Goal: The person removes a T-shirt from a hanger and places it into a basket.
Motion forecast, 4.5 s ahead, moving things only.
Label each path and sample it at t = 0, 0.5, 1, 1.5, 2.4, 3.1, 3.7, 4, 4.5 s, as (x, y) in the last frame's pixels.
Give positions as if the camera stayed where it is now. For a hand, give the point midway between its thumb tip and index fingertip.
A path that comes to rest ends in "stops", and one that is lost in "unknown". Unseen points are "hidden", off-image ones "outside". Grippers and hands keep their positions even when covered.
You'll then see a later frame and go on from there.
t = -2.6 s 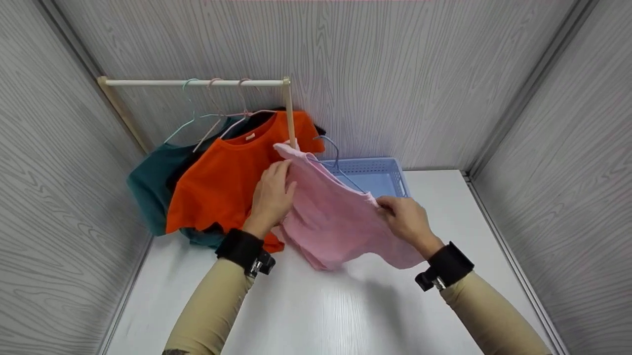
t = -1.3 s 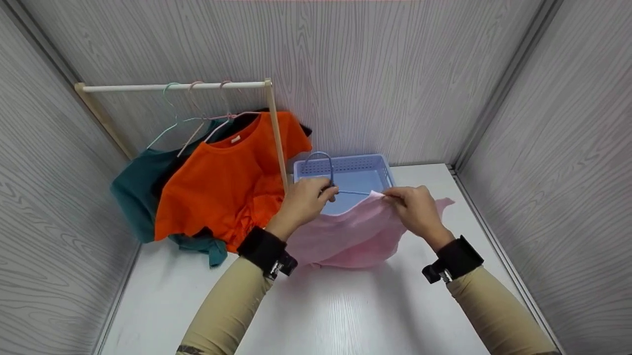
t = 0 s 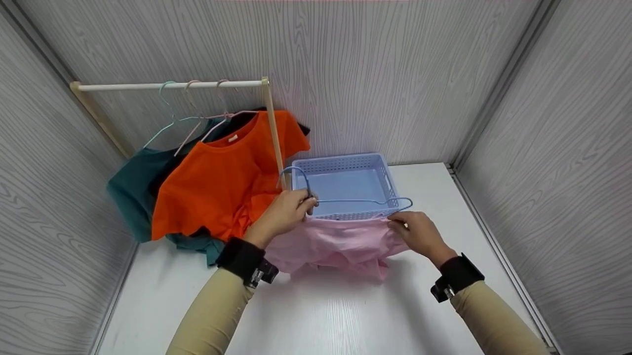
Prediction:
pink T-shirt: (341, 243) (335, 259) (329, 260) (360, 262) (326, 285) stops
blue wire hanger: (326, 201) (335, 193) (345, 190) (340, 189) (327, 193) (308, 209) (294, 212) (254, 184) (238, 129)
left hand: (312, 200) (327, 193) (341, 188) (335, 188) (317, 190) (304, 191) (291, 187) (255, 177) (236, 127)
right hand: (383, 218) (357, 238) (340, 246) (303, 255) (323, 260) (329, 231) (302, 237) (326, 242) (359, 254)

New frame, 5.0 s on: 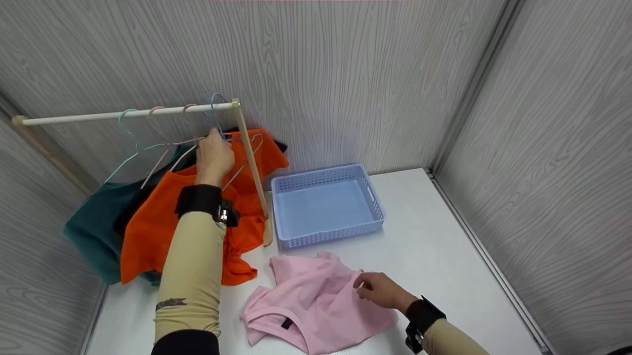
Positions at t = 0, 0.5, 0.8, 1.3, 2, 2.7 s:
pink T-shirt: (316, 305) (316, 305) (316, 305) (306, 307) (318, 305) (333, 194)
blue wire hanger: (223, 136) (231, 146) stops
left hand: (219, 132) (225, 167) (212, 217) (241, 273) (257, 271) (255, 268)
right hand: (354, 284) (340, 287) (325, 277) (299, 301) (324, 280) (335, 172)

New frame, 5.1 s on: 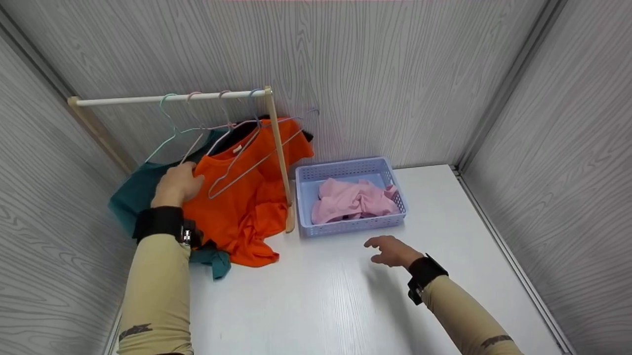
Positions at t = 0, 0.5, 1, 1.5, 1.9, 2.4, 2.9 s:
orange T-shirt: (237, 195) (241, 193) (229, 193) (216, 222) (217, 238) (225, 250) (255, 244)
pink wire hanger: (230, 128) (234, 129) (200, 128) (188, 176) (188, 212) (225, 224) (262, 221)
left hand: (196, 166) (206, 155) (172, 158) (160, 207) (155, 236) (184, 228) (230, 221)
right hand: (365, 248) (364, 253) (362, 257) (359, 264) (359, 266) (350, 249) (326, 224)

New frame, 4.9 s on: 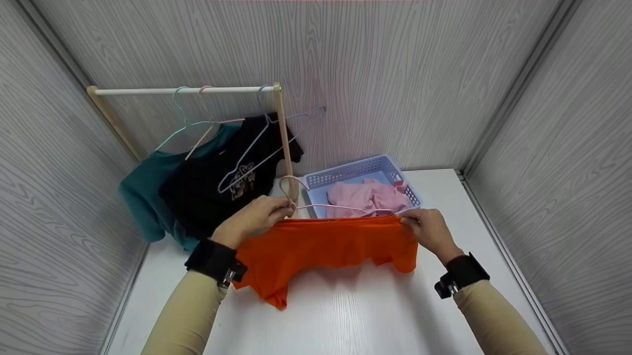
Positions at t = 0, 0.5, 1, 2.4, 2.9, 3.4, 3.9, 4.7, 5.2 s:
orange T-shirt: (321, 245) (323, 250) (312, 265) (309, 281) stops
pink wire hanger: (301, 207) (317, 205) (338, 198) (236, 168) (241, 145) (254, 117) (261, 113) (252, 109) (259, 120)
left hand: (289, 208) (306, 208) (332, 200) (227, 170) (233, 146) (248, 116) (254, 111) (247, 108) (248, 126)
right hand: (396, 214) (375, 222) (337, 235) (354, 265) (363, 265) (369, 264) (373, 267) (376, 274) (375, 276)

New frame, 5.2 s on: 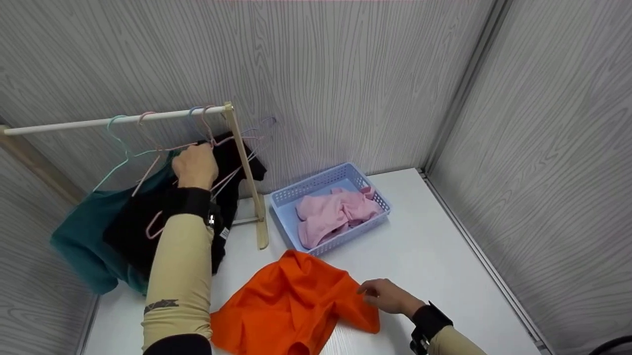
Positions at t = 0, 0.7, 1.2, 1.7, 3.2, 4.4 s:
orange T-shirt: (291, 304) (291, 304) (282, 317) (281, 322) (318, 202) (328, 209)
left hand: (201, 152) (221, 192) (245, 261) (245, 272) (232, 284) (172, 259)
right hand: (356, 291) (327, 280) (284, 319) (302, 317) (323, 181) (351, 256)

